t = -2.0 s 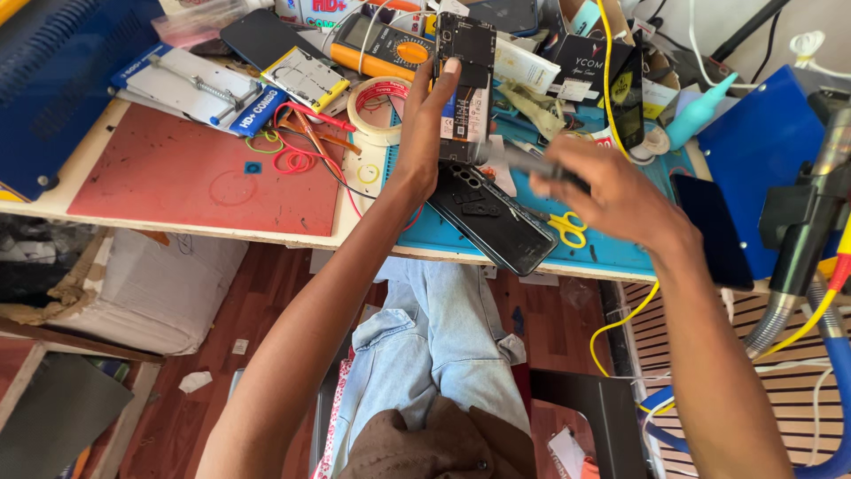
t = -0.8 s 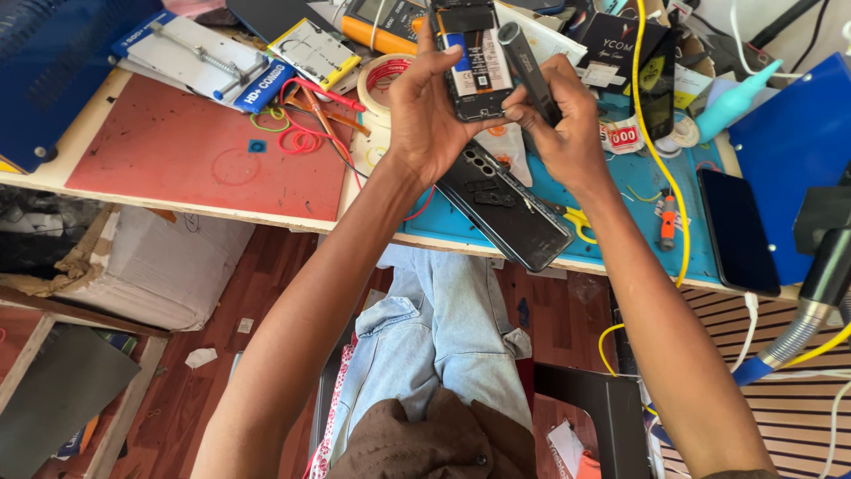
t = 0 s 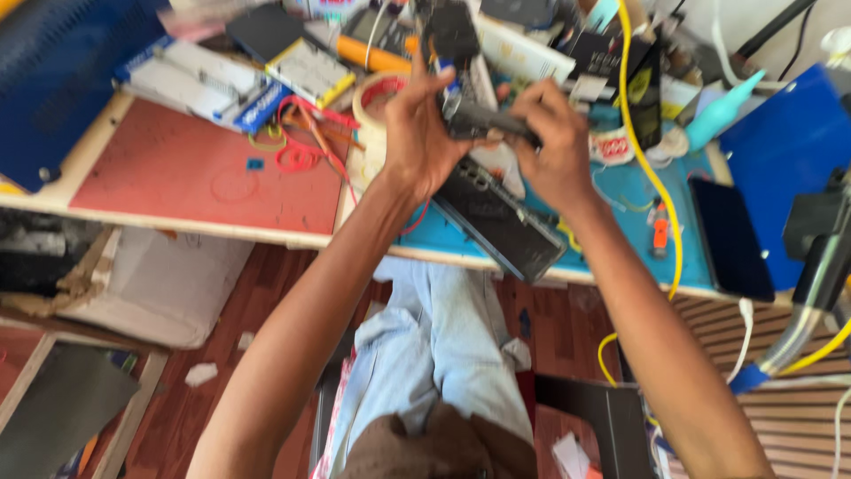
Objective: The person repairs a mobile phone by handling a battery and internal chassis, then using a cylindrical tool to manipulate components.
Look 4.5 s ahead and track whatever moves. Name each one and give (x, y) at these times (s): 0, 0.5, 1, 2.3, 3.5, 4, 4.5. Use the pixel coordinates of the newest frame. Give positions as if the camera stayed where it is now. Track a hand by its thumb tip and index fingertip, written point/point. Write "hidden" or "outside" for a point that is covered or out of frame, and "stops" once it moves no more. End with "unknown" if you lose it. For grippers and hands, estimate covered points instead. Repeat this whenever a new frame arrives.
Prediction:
grey cylindrical electric screwdriver: (495, 121) (495, 151) (513, 134) (623, 79) (616, 82) (616, 82) (611, 86)
left hand: (443, 73)/(454, 27) (438, 71)/(462, 48) (432, 67)/(463, 45) (480, 139)/(442, 45) (489, 142)/(454, 45) stops
right hand: (503, 131)/(507, 120) (497, 136)/(496, 121) (501, 143)/(501, 126) (565, 102)/(576, 83) (548, 109)/(566, 88) (546, 108)/(564, 94) (540, 116)/(561, 98)

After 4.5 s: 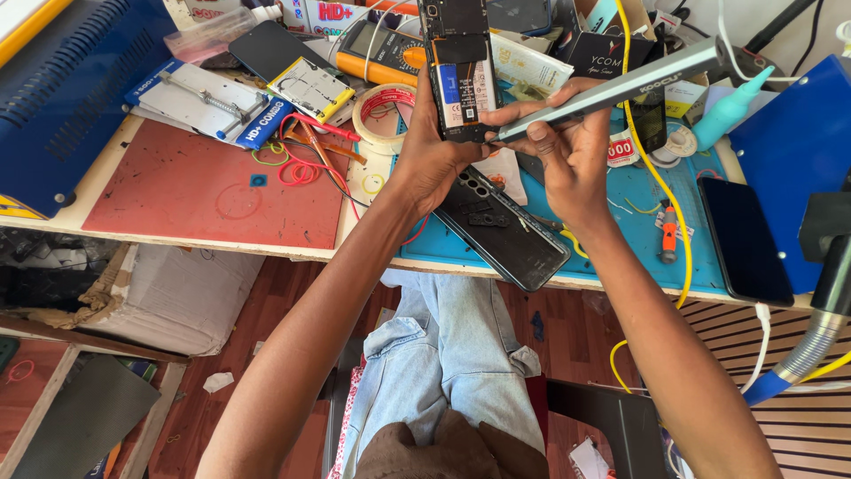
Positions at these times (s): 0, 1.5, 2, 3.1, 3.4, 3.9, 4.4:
opened phone with exposed battery: (460, 69) (461, 76) (459, 70) (452, 81) (425, 81) (422, 78) (418, 76)
grey cylindrical electric screwdriver: (609, 92) (589, 108) (578, 112) (611, 77) (532, 133) (488, 200) (505, 178)
left hand: (489, 152)/(453, 52) (467, 151)/(449, 59) (456, 139)/(457, 57) (453, 81)/(454, 58) (422, 76)/(426, 59) (420, 76)/(427, 66) (414, 76)/(422, 69)
right hand: (537, 124)/(559, 105) (513, 139)/(535, 122) (502, 140)/(524, 120) (528, 125)/(535, 99) (520, 166)/(516, 159) (502, 226)/(503, 201) (508, 217)/(513, 198)

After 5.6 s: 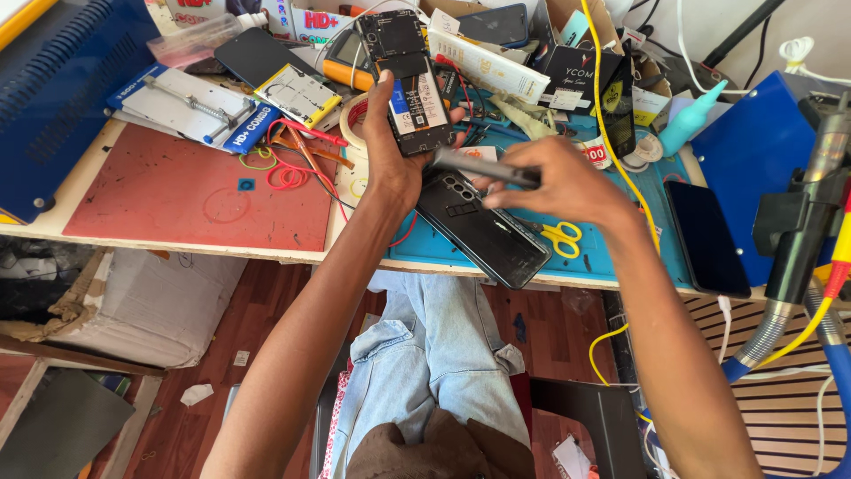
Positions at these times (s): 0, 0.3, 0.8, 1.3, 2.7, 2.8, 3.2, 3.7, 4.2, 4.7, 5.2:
opened phone with exposed battery: (407, 84) (408, 84) (408, 82) (409, 79) (415, 77) (416, 79) (409, 80) (397, 76) (402, 82) (414, 82) (432, 77)
grey cylindrical electric screwdriver: (487, 169) (459, 184) (518, 141) (504, 182) (500, 164) (500, 164) (500, 164) hidden hidden hidden hidden
black phone back cover: (484, 229) (484, 229) (484, 229) (484, 229) (483, 230) (482, 232) (488, 225) (542, 166) (492, 191) stops
left hand: (379, 73)/(433, 83) (377, 73)/(432, 82) (380, 73)/(423, 70) (345, 73)/(418, 61) (386, 79)/(433, 60) (388, 79)/(437, 62) (370, 71)/(429, 62) (394, 67)/(395, 56) (379, 66)/(411, 60) (378, 67)/(444, 69) (404, 73)/(450, 59)
right hand: (487, 210)/(482, 189) (475, 221)/(476, 201) (520, 195)/(529, 183) (517, 227)/(518, 211) (512, 256)/(511, 211) (517, 251)/(509, 212) (529, 221)/(522, 201) (587, 163)/(586, 141) (559, 166)/(553, 150) (472, 213)/(473, 205) (487, 153)/(492, 148)

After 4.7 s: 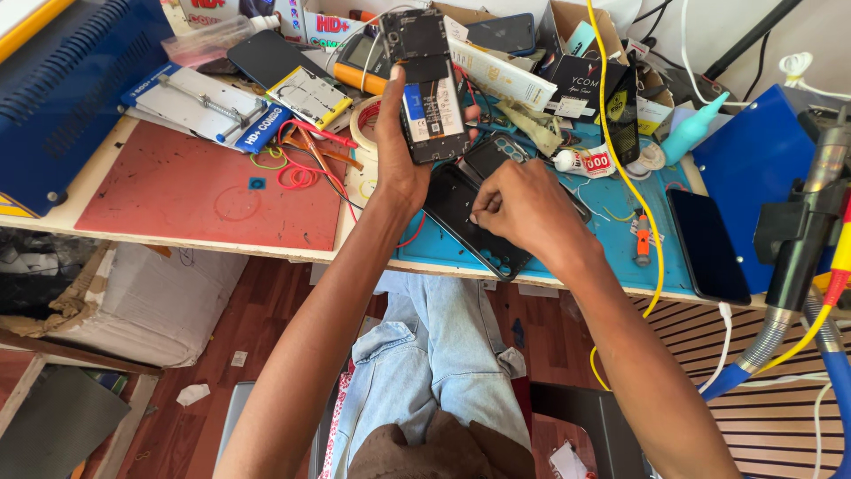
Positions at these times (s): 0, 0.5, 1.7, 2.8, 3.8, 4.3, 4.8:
opened phone with exposed battery: (425, 87) (443, 82) (483, 89) (460, 91) (445, 93) (466, 91) (463, 81)
grey cylindrical electric screwdriver: hidden hidden hidden hidden (566, 189) (571, 97) (601, 62)
left hand: (391, 70)/(454, 75) (417, 77)/(460, 65) (401, 69)/(498, 70) (464, 142)/(466, 73) (462, 140)/(441, 82) (469, 141)/(471, 77) (447, 134)/(464, 71)
right hand: (478, 215)/(479, 207) (495, 157)/(500, 152) (487, 150)/(486, 139) (551, 136)/(529, 116) (601, 230)/(591, 190) (588, 146)/(556, 121) (556, 82)/(555, 64)

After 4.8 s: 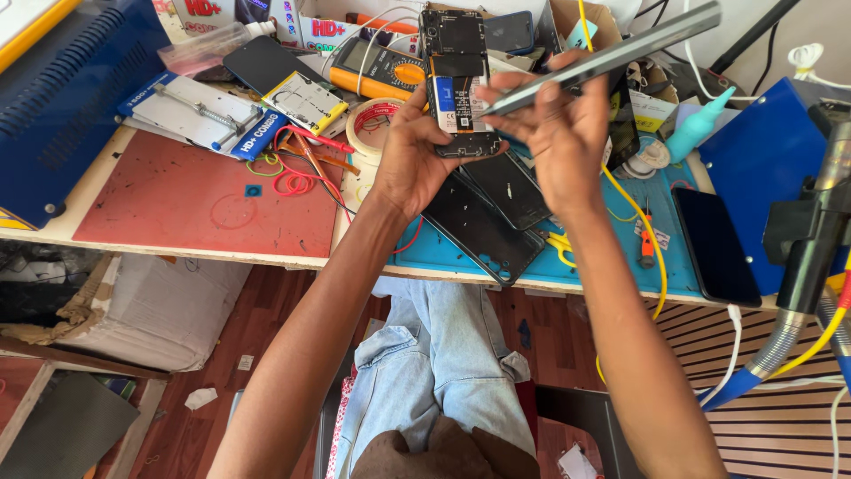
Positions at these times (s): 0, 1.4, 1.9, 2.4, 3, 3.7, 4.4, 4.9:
opened phone with exposed battery: (459, 84) (462, 88) (463, 89) (463, 91) (467, 89) (416, 85) (406, 85) (422, 85)
grey cylindrical electric screwdriver: (601, 61) (577, 107) (578, 105) (582, 102) (583, 95) (469, 161) (448, 169) (493, 102)
left hand: (443, 139)/(460, 74) (449, 134)/(456, 64) (451, 134)/(458, 66) (449, 134)/(457, 69) (451, 129)/(457, 63) (422, 105)/(413, 65) (385, 86)/(397, 69) (389, 78)/(423, 60)
right hand: (553, 84)/(553, 65) (506, 123)/(522, 106) (509, 124)/(524, 105) (508, 121)/(524, 106) (504, 116)/(521, 106) (482, 196)/(492, 184) (474, 202)/(486, 193) (495, 134)/(504, 131)

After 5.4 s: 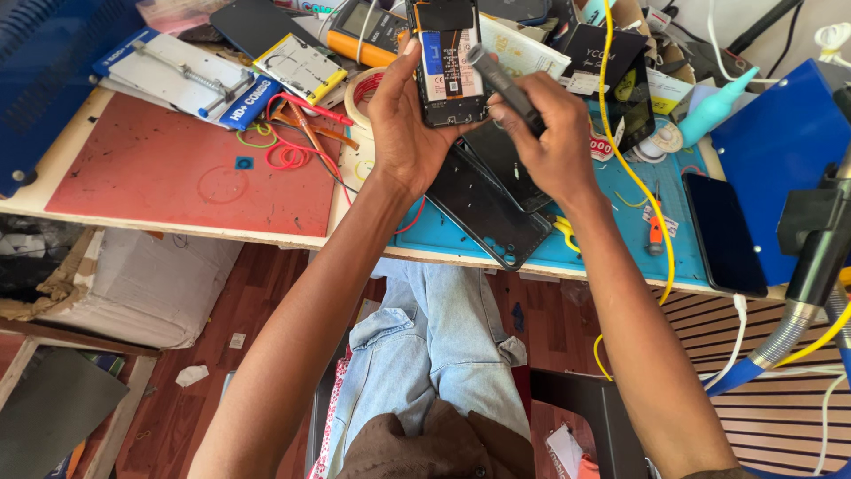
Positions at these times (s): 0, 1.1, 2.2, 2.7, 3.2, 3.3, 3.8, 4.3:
grey cylindrical electric screwdriver: (507, 89) (485, 110) (573, 68) (627, 72) (608, 80) (606, 81) stops
left hand: (407, 47)/(451, 36) (393, 45)/(460, 34) (384, 44)/(445, 37) (390, 45)/(455, 42) (392, 44)/(462, 42) (391, 43)/(463, 45) stops
right hand: (492, 108)/(500, 102) (498, 124)/(498, 107) (545, 89)/(561, 35) (561, 83)/(577, 74) (532, 96)/(559, 82) (532, 98)/(556, 83) (530, 98)/(552, 87) (525, 101)/(547, 89)

